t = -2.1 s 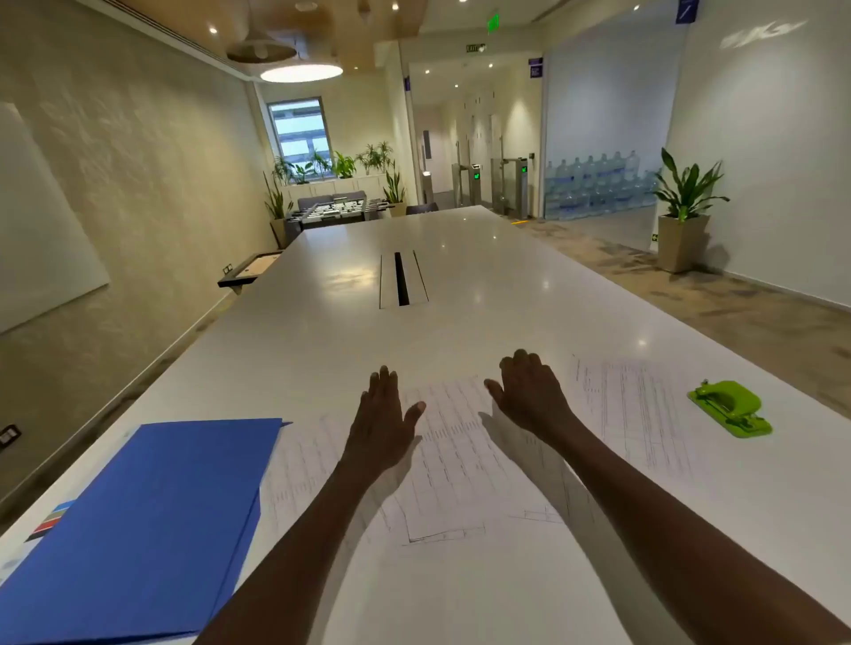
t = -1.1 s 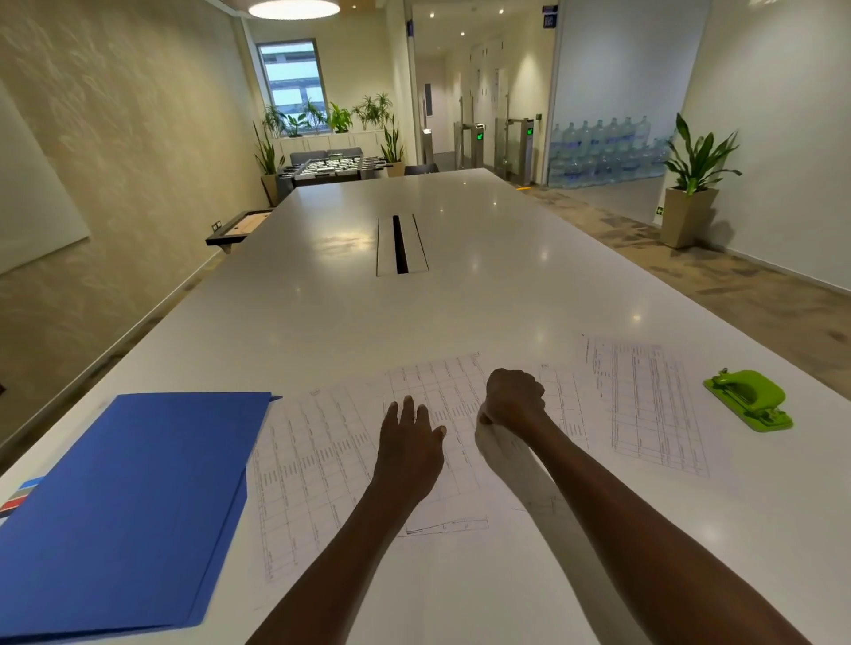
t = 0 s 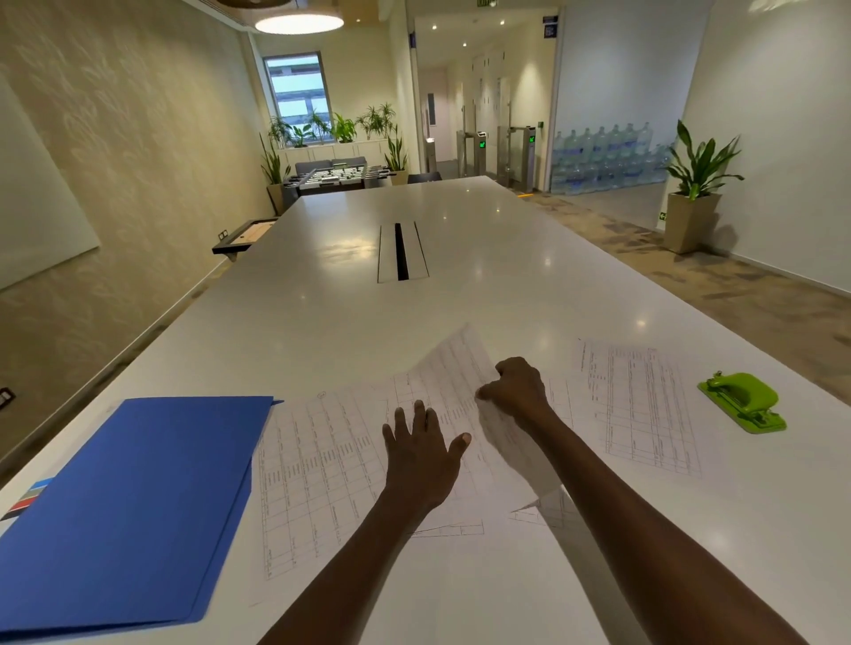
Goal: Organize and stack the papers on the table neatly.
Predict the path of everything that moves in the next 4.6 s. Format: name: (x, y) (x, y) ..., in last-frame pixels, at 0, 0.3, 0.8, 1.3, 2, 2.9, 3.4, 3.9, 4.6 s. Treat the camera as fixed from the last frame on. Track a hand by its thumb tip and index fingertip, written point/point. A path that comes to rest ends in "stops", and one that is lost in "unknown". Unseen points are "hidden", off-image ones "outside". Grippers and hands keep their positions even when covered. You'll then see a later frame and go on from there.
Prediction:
white printed paper sheet: (459, 426) (454, 399) (445, 395) stops
white printed paper sheet: (558, 419) (558, 419) (558, 419) (558, 419) (598, 454) (596, 420) (609, 407) (607, 421) (618, 423)
white printed paper sheet: (644, 406) (644, 406) (644, 406) (644, 406) (602, 373) (612, 363) (590, 347) (596, 354) (605, 351)
left hand: (462, 432)/(427, 406) (427, 391)/(385, 375) (404, 388)/(394, 375) (403, 390)/(391, 378) (407, 388)/(395, 378) (401, 393)/(389, 380) (405, 390)/(395, 379) stops
right hand: (475, 394)/(490, 388) (493, 373)/(504, 377) (518, 370)/(527, 393) (564, 421)/(657, 402) (566, 424)/(597, 404) (588, 403)/(593, 397) (600, 396)/(654, 390) (600, 399)/(663, 383) (622, 401)/(657, 392)

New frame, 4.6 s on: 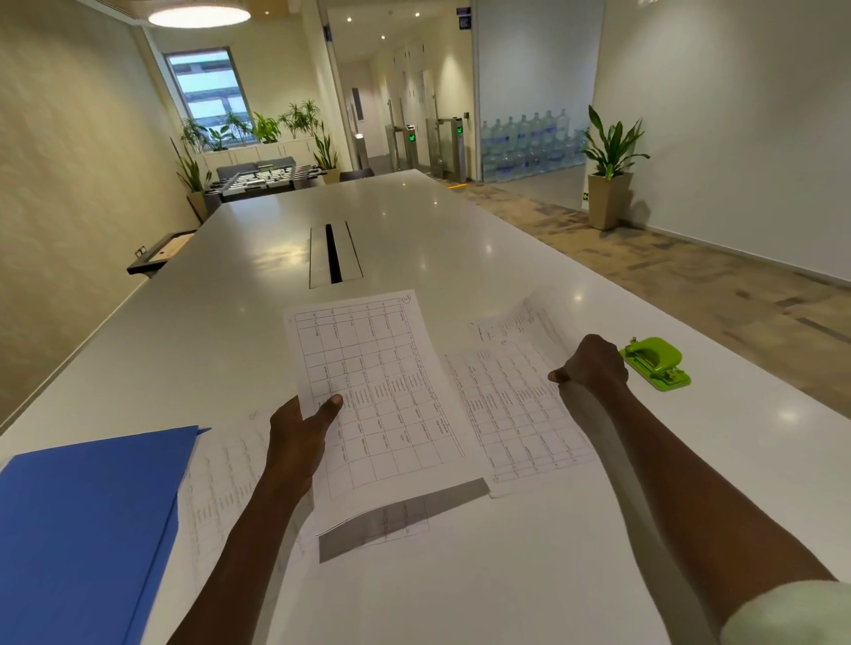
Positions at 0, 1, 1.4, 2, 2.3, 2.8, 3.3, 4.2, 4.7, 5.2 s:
white printed paper sheet: (378, 396) (361, 391) (322, 373) (399, 367) (406, 331) (451, 317) (484, 324) (497, 321) (496, 322) (497, 335)
white printed paper sheet: (519, 410) (496, 334) (425, 293) (406, 357) (406, 331) (451, 317) hidden hidden hidden hidden
white printed paper sheet: (529, 332) (491, 198) (454, 110) (432, 196) (448, 182) (518, 175) hidden hidden hidden hidden
left hand: (337, 396)/(325, 385) (314, 388)/(302, 379) (336, 376)/(332, 363) (308, 329)/(352, 332) (366, 325)/(352, 314) (410, 316)/(398, 309) (447, 325)/(430, 313) (472, 332)/(451, 316) (477, 350)/(455, 330) (481, 376)/(460, 352)
right hand: (552, 378)/(581, 365) (530, 278)/(549, 262) (496, 236)/(511, 213) (468, 305)/(482, 299) (479, 297)/(498, 268) (522, 300)/(547, 264) (532, 319)/(541, 292) (530, 331)/(538, 302) (535, 350)/(541, 323) (535, 379)/(539, 354)

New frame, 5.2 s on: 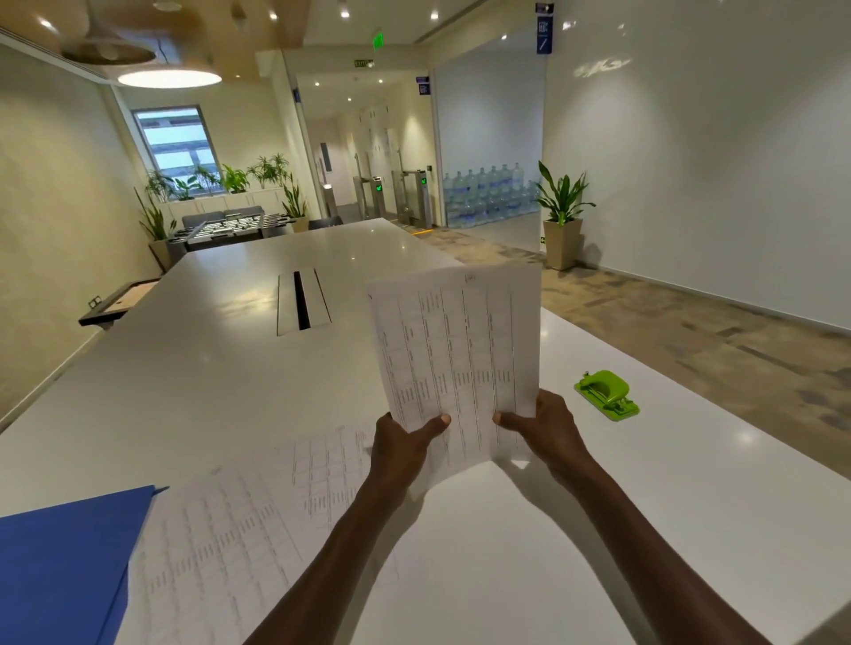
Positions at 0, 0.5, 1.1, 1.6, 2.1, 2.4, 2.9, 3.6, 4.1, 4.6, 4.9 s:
white printed paper sheet: (459, 375) (452, 377) (355, 376) (268, 373) (262, 384) (273, 393) (278, 385) (273, 390) (281, 383) (286, 390) (289, 394)
white printed paper sheet: (339, 481) (339, 481) (339, 481) (273, 556) (375, 495) (431, 445) (458, 424) (449, 421) (451, 417) stops
white printed paper sheet: (219, 545) (219, 545) (219, 545) outside (248, 588) (350, 538) (375, 519) (381, 525) (379, 527) (445, 485) (443, 490)
left hand: (445, 416)/(425, 394) (440, 436)/(417, 416) (334, 410)/(331, 392) (229, 402)/(229, 390) (222, 413)/(222, 399) (241, 419)/(241, 403) (248, 411)/(246, 396) (241, 416)/(239, 401) (250, 408)/(248, 392) (256, 413)/(253, 397) (259, 418)/(256, 401)
right hand: (497, 416)/(500, 391) (495, 440)/(500, 419) (425, 420)/(433, 390) (321, 533)/(317, 508) (376, 550)/(363, 518) (465, 511)/(441, 489) (418, 514)/(449, 460) (414, 500)/(450, 448) (428, 481)/(443, 460) (489, 455)/(518, 434) (491, 454)/(509, 431)

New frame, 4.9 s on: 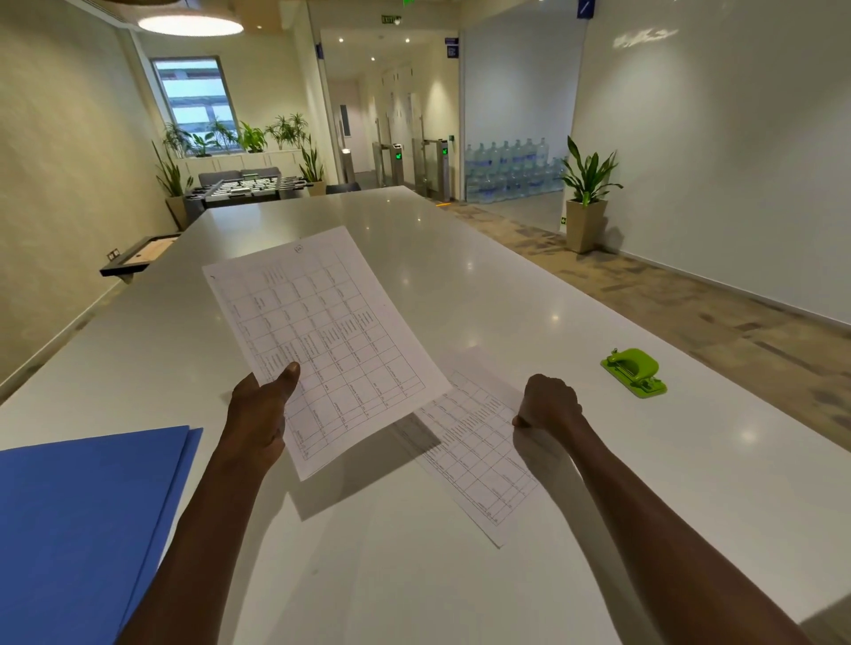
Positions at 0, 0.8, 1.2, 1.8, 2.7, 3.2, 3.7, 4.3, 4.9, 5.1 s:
white printed paper sheet: (324, 346) (317, 357) (319, 357) (294, 352) (411, 314) (412, 345) (413, 353) (417, 354) (420, 344) (423, 344)
white printed paper sheet: (485, 379) (485, 358) (493, 314) (431, 229) hidden hidden hidden hidden hidden hidden
white printed paper sheet: (479, 446) (479, 434) (495, 368) (403, 314) hidden hidden hidden hidden hidden hidden
left hand: (296, 367)/(293, 351) (287, 376)/(283, 363) (289, 376)/(285, 361) (325, 373)/(321, 360) (375, 333)/(357, 321) (387, 344)/(370, 329) (395, 346)/(375, 327) (399, 351)/(380, 333) (397, 352)/(379, 331) (393, 339)/(381, 316)
right hand: (515, 420)/(534, 400) (513, 424)/(544, 401) (526, 357)/(552, 351) (474, 299)/(486, 295) (472, 337)/(480, 324) (448, 350)/(457, 330) (442, 351)/(455, 327) (451, 351)/(458, 326) (465, 326)/(519, 269) (472, 292)/(535, 194)

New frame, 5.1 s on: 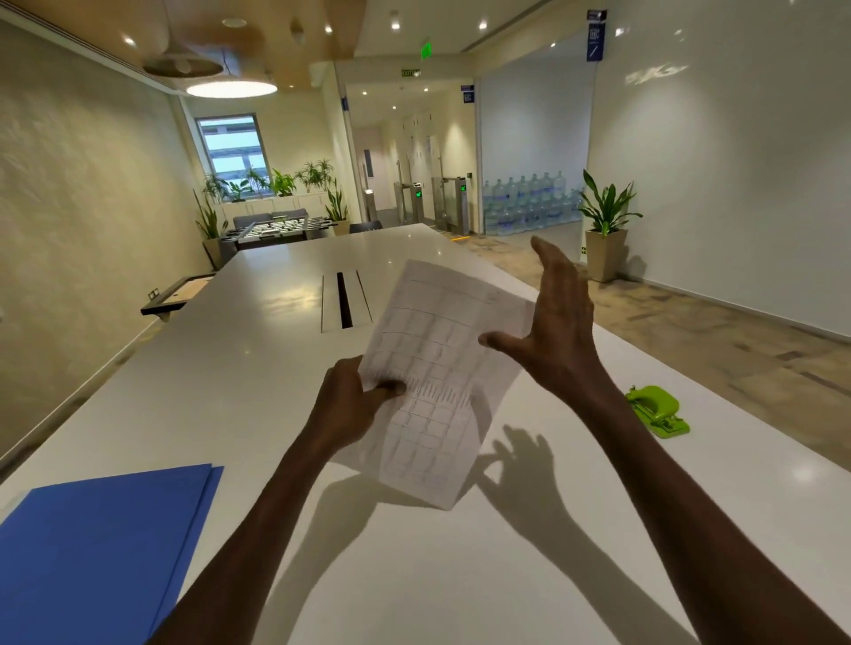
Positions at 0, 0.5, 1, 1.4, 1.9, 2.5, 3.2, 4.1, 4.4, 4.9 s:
white printed paper sheet: (432, 386) (444, 357) (444, 414) (447, 393) (461, 343) (463, 392) (461, 371) (461, 388) (454, 354) (484, 385)
left hand: (403, 381)/(392, 358) (362, 338)/(278, 297) (397, 420)/(376, 404) (391, 404)/(370, 383) (401, 324)/(376, 274) (447, 411)/(426, 386) (421, 404)/(401, 384) (392, 330)/(319, 266) (425, 344)/(396, 337) (458, 405)/(442, 391)
right hand: (477, 335)/(535, 242) (522, 337)/(527, 316) (512, 416)/(518, 404) (519, 397)/(562, 354) (509, 350)/(501, 337) (494, 407)/(501, 391) (483, 425)/(521, 376) (515, 357)/(509, 355) (502, 354)/(507, 341) (523, 414)/(527, 399)

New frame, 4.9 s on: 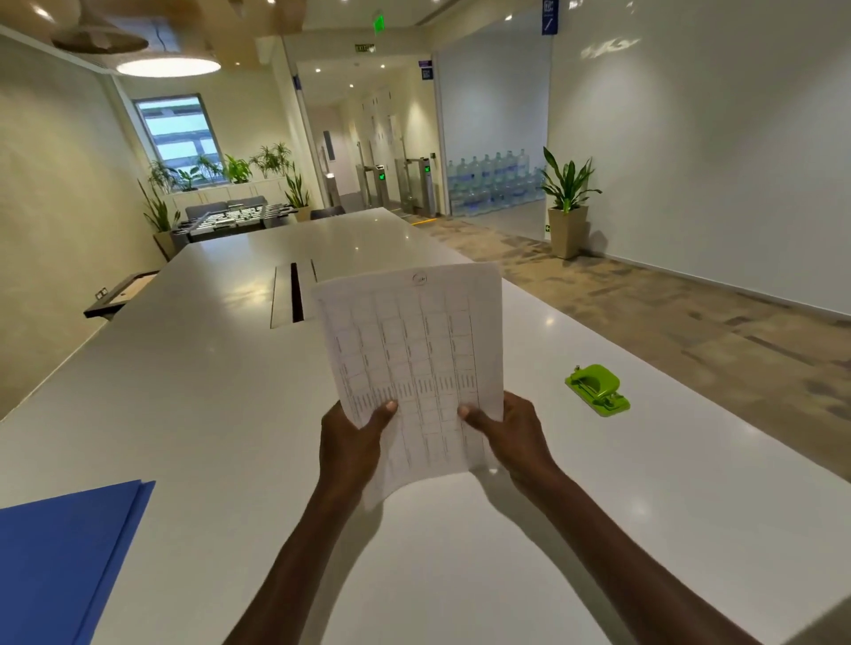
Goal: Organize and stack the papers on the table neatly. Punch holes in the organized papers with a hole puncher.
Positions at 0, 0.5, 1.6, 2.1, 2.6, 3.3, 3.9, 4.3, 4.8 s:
white printed paper sheet: (419, 379) (479, 406) (540, 420) (555, 419) (562, 422) (563, 425) (560, 424) (552, 424) (511, 411)
left hand: (392, 402)/(377, 387) (431, 410)/(440, 403) (491, 427)/(497, 420) (507, 420)/(512, 413) (511, 419)/(517, 411) (512, 421)/(515, 415) (513, 424)/(513, 422) (500, 417)/(503, 420) (463, 408)/(469, 408)
right hand: (459, 406)/(463, 390) (524, 401)/(534, 381) (605, 365)/(605, 370) (604, 363)/(606, 371) (595, 372)/(609, 375) (601, 381)/(619, 379) (601, 378)/(608, 377) stops

